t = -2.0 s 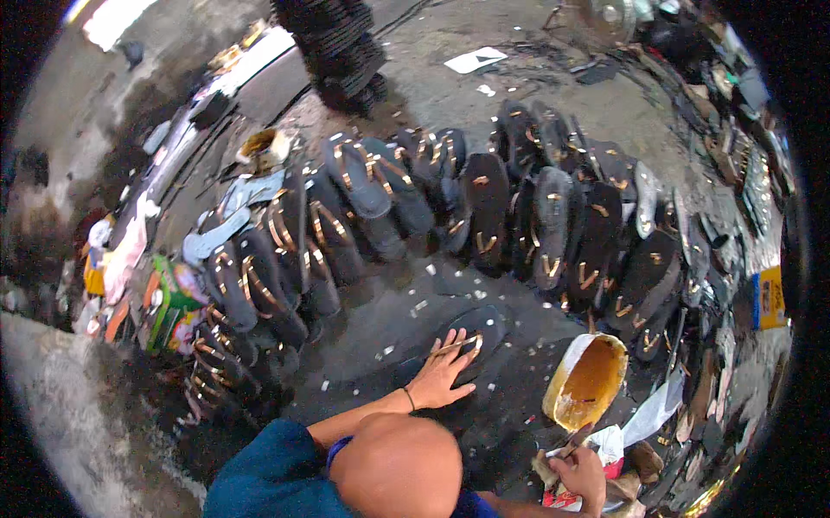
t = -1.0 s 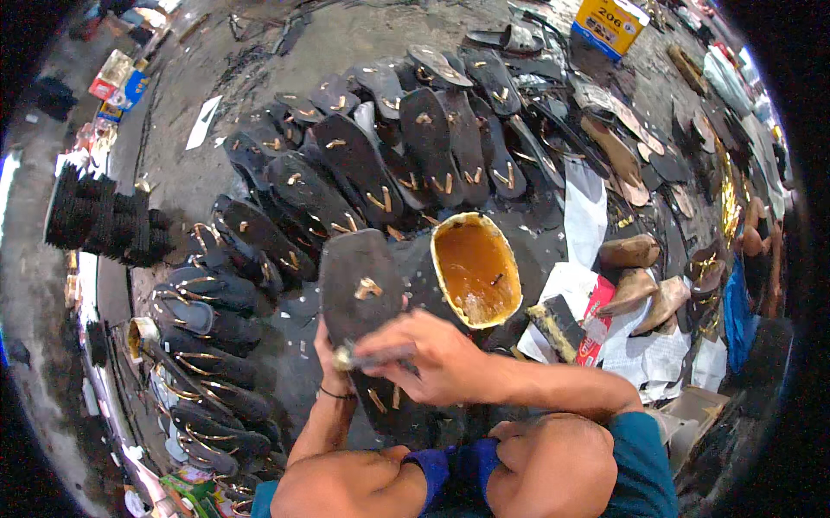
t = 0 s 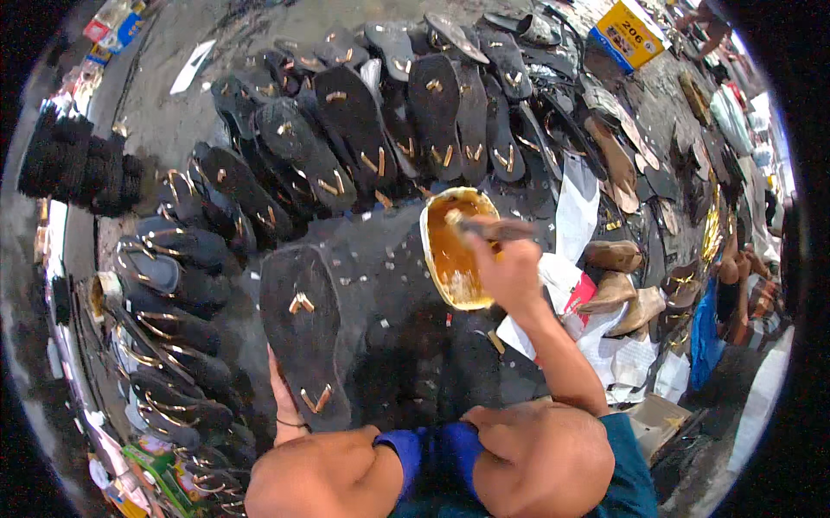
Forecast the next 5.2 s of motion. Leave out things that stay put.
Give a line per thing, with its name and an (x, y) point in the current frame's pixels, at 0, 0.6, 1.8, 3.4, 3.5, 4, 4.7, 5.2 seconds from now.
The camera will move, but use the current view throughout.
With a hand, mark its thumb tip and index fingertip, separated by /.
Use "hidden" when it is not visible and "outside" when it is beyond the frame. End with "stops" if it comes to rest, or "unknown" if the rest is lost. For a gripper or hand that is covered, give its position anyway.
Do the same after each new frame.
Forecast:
wooden-handled glue brush: (490, 229) (404, 217) (362, 408) (512, 239) (500, 235) (522, 309) (350, 328) (364, 242)
black sandal with gold straps: (306, 337) (319, 227) (327, 227) (271, 55) stops
black sandal with gold straps: (148, 265) (148, 265) (148, 265) (148, 265) (148, 265) (211, 261) (336, 291) (364, 318)
left hand: (261, 353)/(299, 334) (255, 227)/(331, 210) (264, 214)/(327, 210) (273, 172)/(279, 166) (188, 217)/(176, 212) (232, 302)/(217, 283) (292, 250)/(327, 236) (307, 272)/(338, 248)
right hand: (476, 237)/(482, 221) (380, 263)/(371, 238) (372, 397)/(333, 383) (499, 248)/(504, 236) (491, 245)/(498, 230) (515, 332)/(534, 325) (351, 339)/(332, 325) (361, 269)/(354, 246)

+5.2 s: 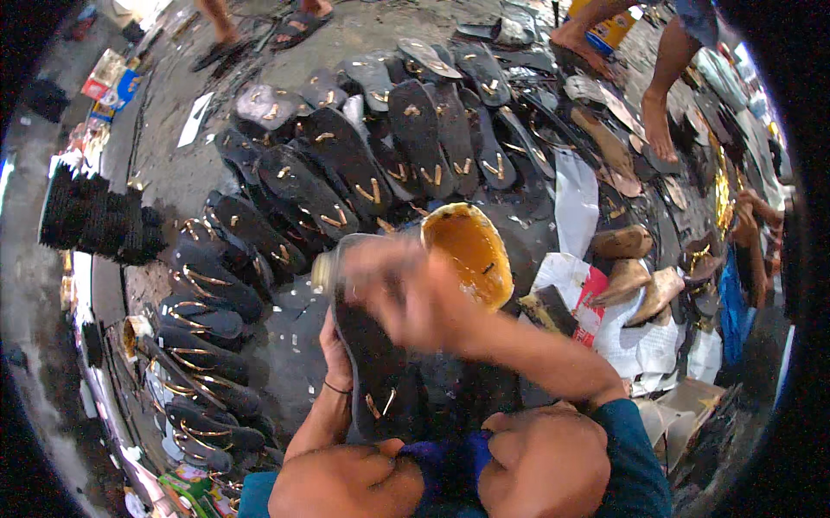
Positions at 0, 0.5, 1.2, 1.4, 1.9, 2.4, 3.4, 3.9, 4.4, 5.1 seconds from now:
wooden-handled glue brush: (363, 269) (378, 380) (531, 279) (438, 249) (403, 271) (380, 441) (504, 256) (528, 299) (472, 245) (371, 330)
black sandal with gold straps: (377, 339) (306, 316) (322, 322) (334, 263) (316, 256) (342, 243) (309, 89) stops
black sandal with gold straps: (218, 281) (218, 281) (218, 281) (218, 281) (218, 281) (218, 281) (218, 281) (211, 281) (355, 334) (346, 314)
left hand: (322, 302)/(350, 279) (264, 294)/(296, 259) (303, 330)/(326, 317) (316, 272)/(343, 261) (292, 279)/(327, 266) (324, 249)/(356, 237) (325, 215)/(335, 205) (208, 286)/(207, 281) (382, 330)/(352, 305) (299, 284)/(349, 260)
right hand: (364, 294)/(354, 273) (381, 386)/(371, 377) (525, 289)/(514, 281) (421, 269)/(412, 249) (381, 337)/(356, 308) (387, 430)/(353, 421) (491, 268)/(494, 258) (528, 290)/(537, 280) (453, 265)/(447, 251) (375, 344)/(360, 325)

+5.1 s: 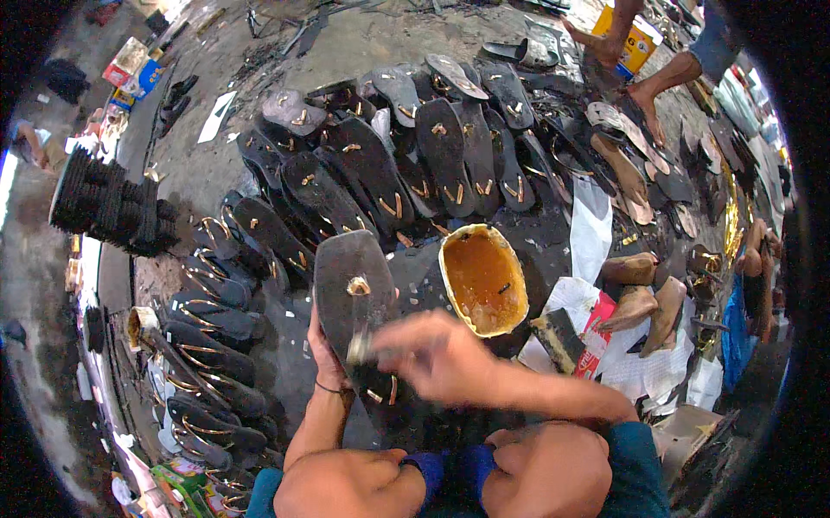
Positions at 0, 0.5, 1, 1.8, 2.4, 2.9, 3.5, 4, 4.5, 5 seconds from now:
wooden-handled glue brush: (389, 344) (433, 244) (497, 264) (387, 252) (377, 335) (393, 407) (413, 401) (547, 308) (528, 287) (549, 305)
black sandal with gold straps: (362, 326) (352, 337) (329, 352) (357, 250) (346, 268) (381, 268) (332, 251) (452, 79) (444, 73) (444, 73)
left hand: (318, 294)/(368, 274) (299, 317)/(338, 283) (294, 366)/(323, 349) (293, 250)/(362, 235) (286, 260)/(353, 252) (328, 251)/(386, 247) (282, 237)/(338, 227) (420, 77)/(443, 67) (284, 262)/(281, 253) (252, 233)/(217, 233)
right hand: (392, 358)/(379, 340) (408, 272)/(401, 254) (484, 271)/(491, 256) (374, 273)/(365, 263) (392, 365)/(365, 357) (398, 394)/(362, 380) (416, 408)/(382, 395) (528, 319)/(532, 305) (513, 295)/(512, 288) (524, 317)/(529, 308)

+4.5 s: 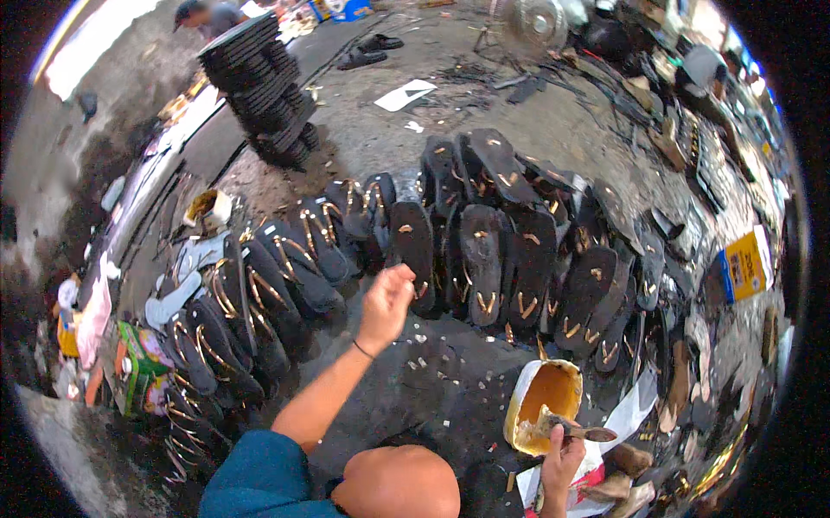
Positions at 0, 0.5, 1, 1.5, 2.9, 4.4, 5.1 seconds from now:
wooden-handled glue brush: (571, 430) (574, 451) (575, 440) (577, 413) (550, 400) (555, 403) (539, 368)
black sandal with gold straps: (348, 214) (346, 207) (327, 195) (315, 327) (460, 400) (399, 407) (489, 376)
black sandal with gold straps: (377, 210) (377, 210) (361, 202) (360, 366) (448, 468) stops
left hand: (409, 284)/(409, 273) (374, 222)/(343, 198) (351, 205)/(318, 187) (317, 372)/(291, 316) (452, 344)/(476, 349) (354, 390)/(385, 393) (445, 346)/(478, 363)
right hand: (558, 429)/(558, 423) (553, 449)/(557, 444) (554, 440)/(559, 435) (564, 414)/(569, 405) (527, 397)/(541, 379) (553, 404)/(560, 397) (500, 399)/(507, 380)

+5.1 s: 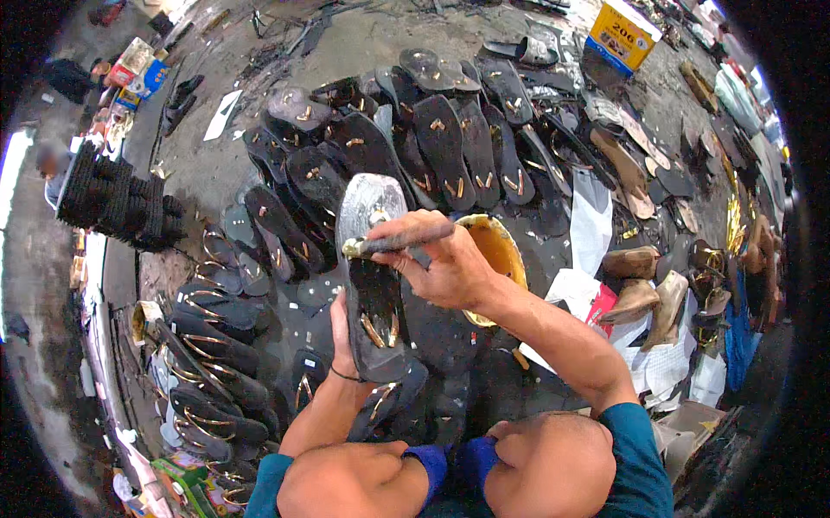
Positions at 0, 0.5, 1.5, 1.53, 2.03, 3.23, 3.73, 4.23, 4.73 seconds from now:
wooden-handled glue brush: (399, 240) (405, 400) (524, 309) (531, 306) (494, 261) (436, 250) (414, 244) (423, 220) (417, 185)
black sandal with gold straps: (373, 278) (355, 257) (403, 86) (410, 77) (398, 76) stops
black sandal with gold straps: (393, 399) (393, 399) (393, 399) (393, 399) (376, 389) (372, 329) (367, 327) (378, 326) (388, 331)
left hand: (330, 280)/(370, 275) (319, 266)/(359, 254) (393, 109)/(414, 102) (384, 95)/(403, 87) (365, 382)/(345, 357) (358, 292)/(377, 275) (318, 300)/(362, 278) (327, 308)/(369, 278) (341, 304)/(378, 281)
right hand: (386, 292)/(371, 270) (398, 387)/(362, 369) (504, 321)/(506, 307) (507, 320)/(510, 307) (495, 270)/(499, 258) (404, 275)/(402, 252) (402, 272)/(393, 257) (410, 232)/(409, 216) (406, 228)/(401, 216)

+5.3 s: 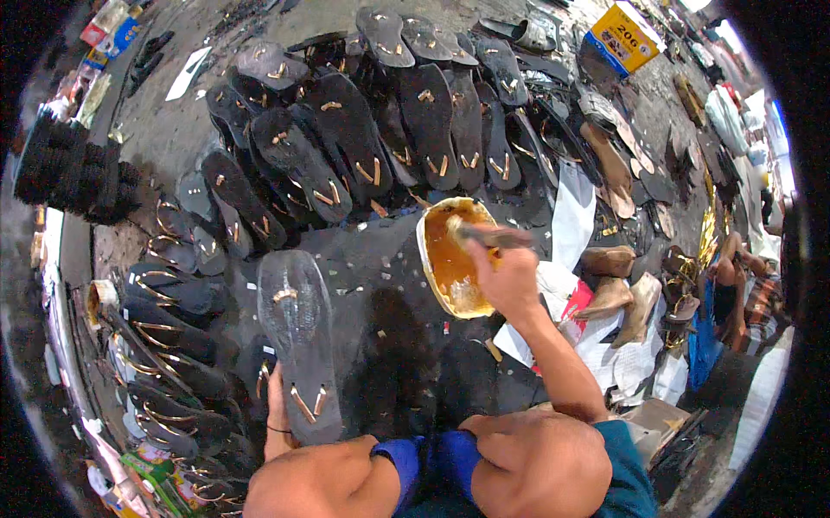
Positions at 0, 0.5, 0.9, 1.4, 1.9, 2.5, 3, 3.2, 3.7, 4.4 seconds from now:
wooden-handled glue brush: (490, 234) (501, 258) (384, 381) (353, 280) (369, 444) (547, 303) (549, 278) (538, 257) (519, 262) (358, 268)
black sandal with gold straps: (300, 346) (304, 276) (282, 251) (360, 258) (316, 244) (512, 109) (493, 60) stops
black sandal with gold straps: (265, 372) (265, 372) (265, 372) (265, 372) (265, 372) (265, 372) (265, 372) (265, 372) (266, 383) (345, 325)
left hand: (262, 351)/(295, 331) (278, 284)/(314, 273) (264, 267)/(307, 255) (309, 275)/(345, 263) (284, 254)/(329, 238) (482, 107)/(502, 111) (411, 214)/(420, 199) (349, 297)/(354, 282) (298, 388)/(287, 380) (307, 275)/(335, 264)
right hand: (478, 249)/(483, 235) (465, 291)/(458, 266) (378, 383)/(348, 361) (361, 329)/(334, 311) (374, 417)/(340, 410) (510, 314)/(516, 300) (529, 283)/(529, 272) (504, 264)/(506, 255) (500, 277)/(512, 268) (363, 298)/(346, 279)

